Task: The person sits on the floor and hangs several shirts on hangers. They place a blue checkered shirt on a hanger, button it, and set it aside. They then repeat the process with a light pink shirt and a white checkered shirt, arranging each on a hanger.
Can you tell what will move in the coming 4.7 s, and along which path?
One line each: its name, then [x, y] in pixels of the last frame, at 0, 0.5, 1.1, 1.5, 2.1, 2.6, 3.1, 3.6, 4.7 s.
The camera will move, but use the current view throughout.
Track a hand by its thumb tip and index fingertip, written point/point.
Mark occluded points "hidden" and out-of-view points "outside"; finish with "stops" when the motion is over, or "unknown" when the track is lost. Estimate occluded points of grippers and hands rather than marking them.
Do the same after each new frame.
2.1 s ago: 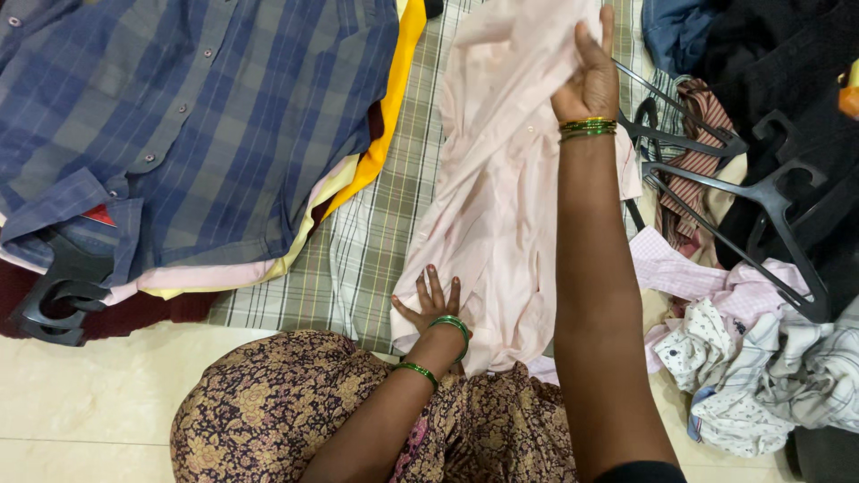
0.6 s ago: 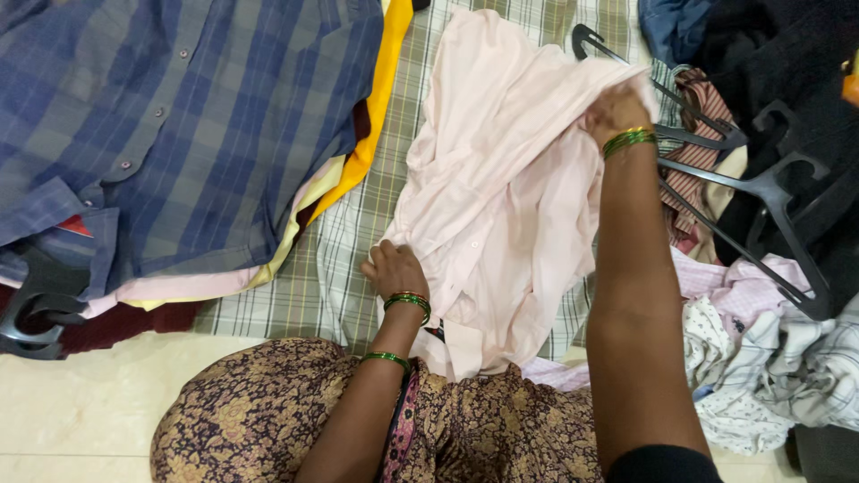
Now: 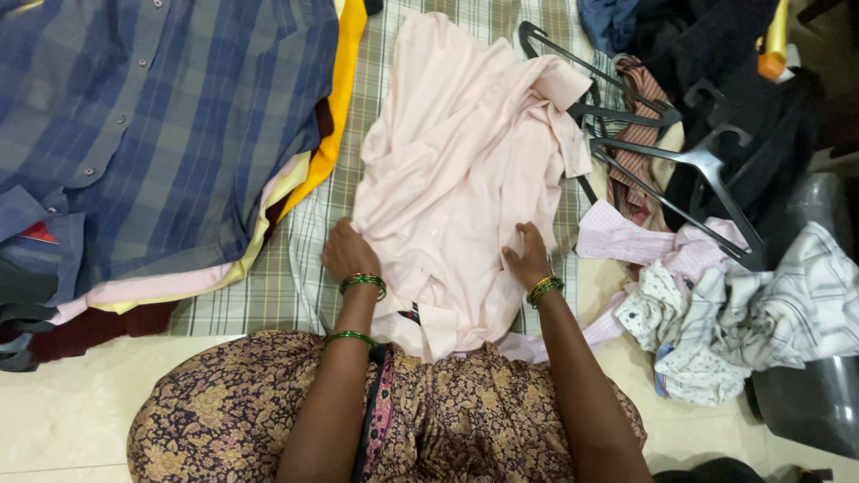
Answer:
left hand: [357, 235]/[346, 221] [479, 362]/[496, 316] [477, 367]/[494, 318] [479, 367]/[494, 319] [485, 356]/[490, 314] [387, 281]/[361, 248] [366, 276]/[357, 284] [368, 292]/[354, 259] [469, 349]/[474, 309]
right hand: [505, 248]/[521, 224] [568, 184]/[564, 173] [581, 164]/[569, 160] [593, 115]/[601, 75] [489, 284]/[495, 246] [507, 266]/[542, 254] [513, 277]/[535, 241] [467, 321]/[437, 316] [587, 222]/[598, 204]

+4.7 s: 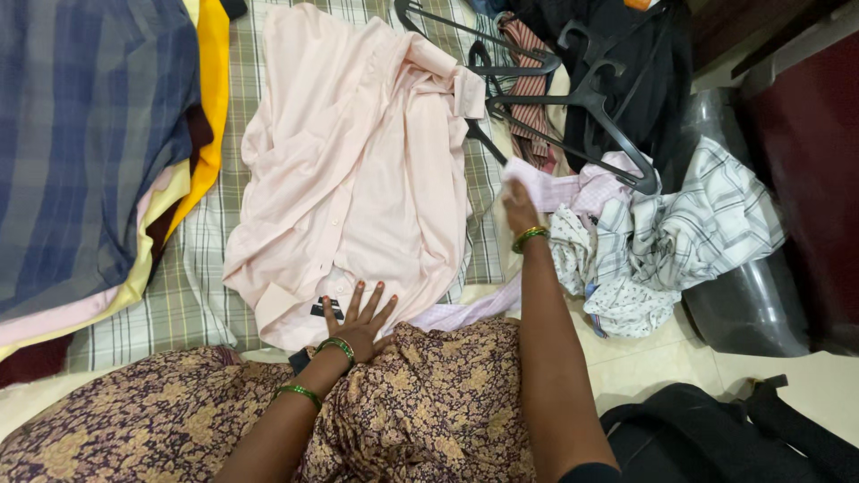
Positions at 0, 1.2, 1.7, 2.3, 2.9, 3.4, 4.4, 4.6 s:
black plastic hanger: [476, 40] [476, 40] [478, 52] outside [370, 209] [359, 240] [424, 282] [385, 294]
left hand: [394, 339]/[395, 299] [397, 348]/[400, 306] [397, 350]/[400, 309] [396, 343]/[399, 303] [357, 270]/[358, 267] [345, 282]/[343, 262] [273, 294]/[276, 278] [282, 301]/[285, 283]
right hand: [503, 193]/[512, 173] [558, 121]/[559, 108] [530, 96]/[547, 70] [577, 79]/[599, 86] [476, 245]/[478, 232] [414, 256]/[408, 244] [449, 278]/[445, 280] [395, 299]/[390, 300]

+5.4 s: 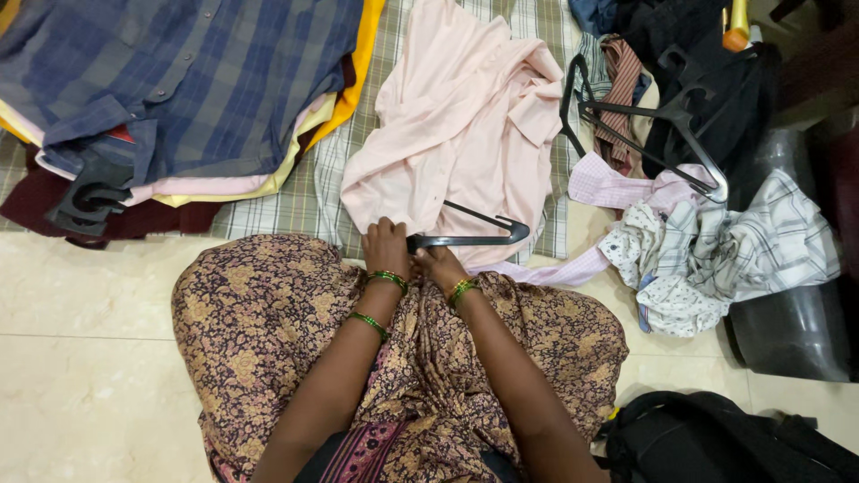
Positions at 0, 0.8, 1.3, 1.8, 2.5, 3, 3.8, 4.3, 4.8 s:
black plastic hanger: [443, 233] [446, 230] [437, 234] [422, 221] [411, 238] [427, 239] stops
left hand: [402, 250]/[400, 231] [433, 244]/[426, 239] [417, 244]/[411, 241] [407, 247]/[405, 219] [409, 279]/[404, 279] [399, 240]/[404, 239] [387, 254]/[389, 239] [397, 257]/[402, 260] [402, 259]/[401, 260]
right hand: [417, 251]/[415, 246] [447, 254]/[459, 234] [497, 256]/[506, 227] [440, 257]/[441, 238] [443, 267]/[447, 264] [422, 270]/[418, 261] [409, 273]/[420, 257] [414, 266]/[422, 255] [415, 261]/[421, 260]

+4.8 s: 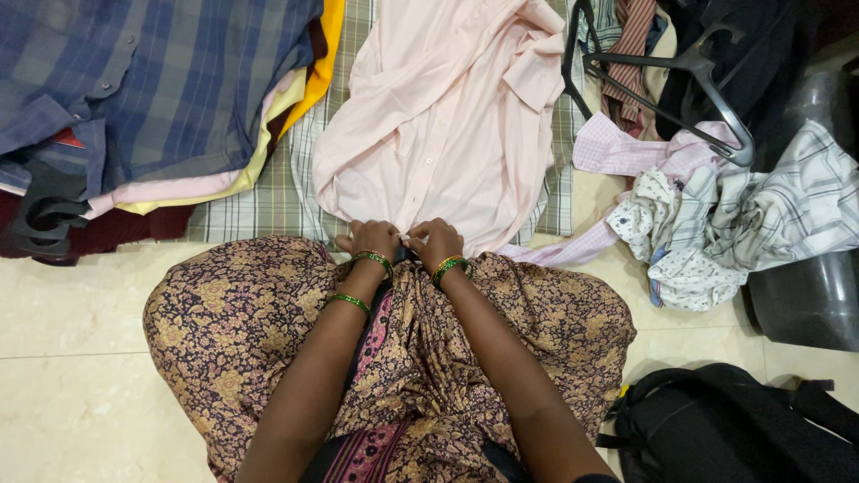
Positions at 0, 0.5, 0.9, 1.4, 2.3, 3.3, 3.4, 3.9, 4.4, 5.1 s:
light pink shirt: [440, 114] [437, 115] [439, 117] [439, 116] [439, 118] [436, 118] [433, 119] [434, 121] [434, 129] [434, 133]
left hand: [393, 239]/[393, 239] [400, 233]/[399, 235] [401, 233]/[397, 234] [411, 231]/[403, 229] [415, 225]/[406, 223] [412, 223]/[406, 225] [409, 224]/[403, 226] [393, 208]/[393, 206] [394, 217]/[401, 206] [398, 216]/[395, 211]
right hand: [405, 242]/[412, 240] [409, 235]/[413, 237] [410, 237]/[415, 235] [415, 228]/[414, 223] [421, 219]/[421, 219] [416, 230]/[413, 226] [414, 230]/[412, 225] [405, 258]/[402, 245] [434, 239]/[418, 229] [406, 217]/[412, 216]

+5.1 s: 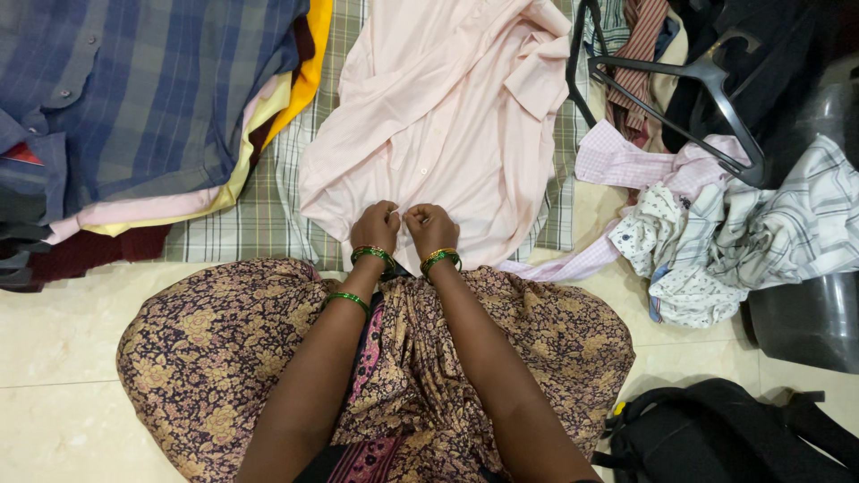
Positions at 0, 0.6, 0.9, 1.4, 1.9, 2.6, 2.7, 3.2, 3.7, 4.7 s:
right hand: [404, 216]/[410, 216] [406, 216]/[407, 218] [407, 215]/[407, 217] [405, 212]/[405, 213] [410, 210]/[408, 207] [416, 212]/[413, 206] [417, 207]/[414, 203] [411, 207]/[412, 199] [414, 206]/[414, 201] [410, 207]/[425, 191]

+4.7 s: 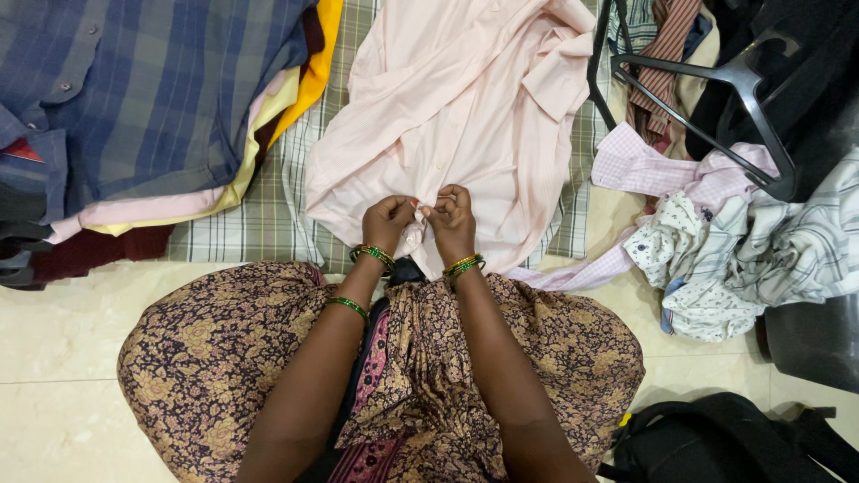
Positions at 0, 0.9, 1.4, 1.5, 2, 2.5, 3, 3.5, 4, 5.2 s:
light pink shirt: [450, 127] [446, 119] [459, 114] [463, 110] [458, 111] [461, 106] [455, 112] [436, 122] [416, 145] outside
black plastic hanger: [407, 270] [402, 257] [417, 230] [415, 232] [407, 222] [425, 229] [414, 248] [365, 247] [321, 259] outside
left hand: [414, 205]/[416, 205] [374, 219]/[344, 216] [381, 199]/[381, 192] [379, 190]/[377, 178] [373, 188]/[359, 178] [417, 232]/[372, 192] [405, 249]/[374, 189] [350, 255]/[336, 181] [297, 273]/[290, 195] outside
right hand: [422, 211]/[438, 194] [428, 301]/[449, 285] [464, 289]/[447, 248] [459, 288]/[445, 256] [438, 348]/[404, 312] [475, 269]/[473, 251] [531, 171]/[502, 154] [500, 139]/[477, 130] [488, 119]/[467, 111] outside

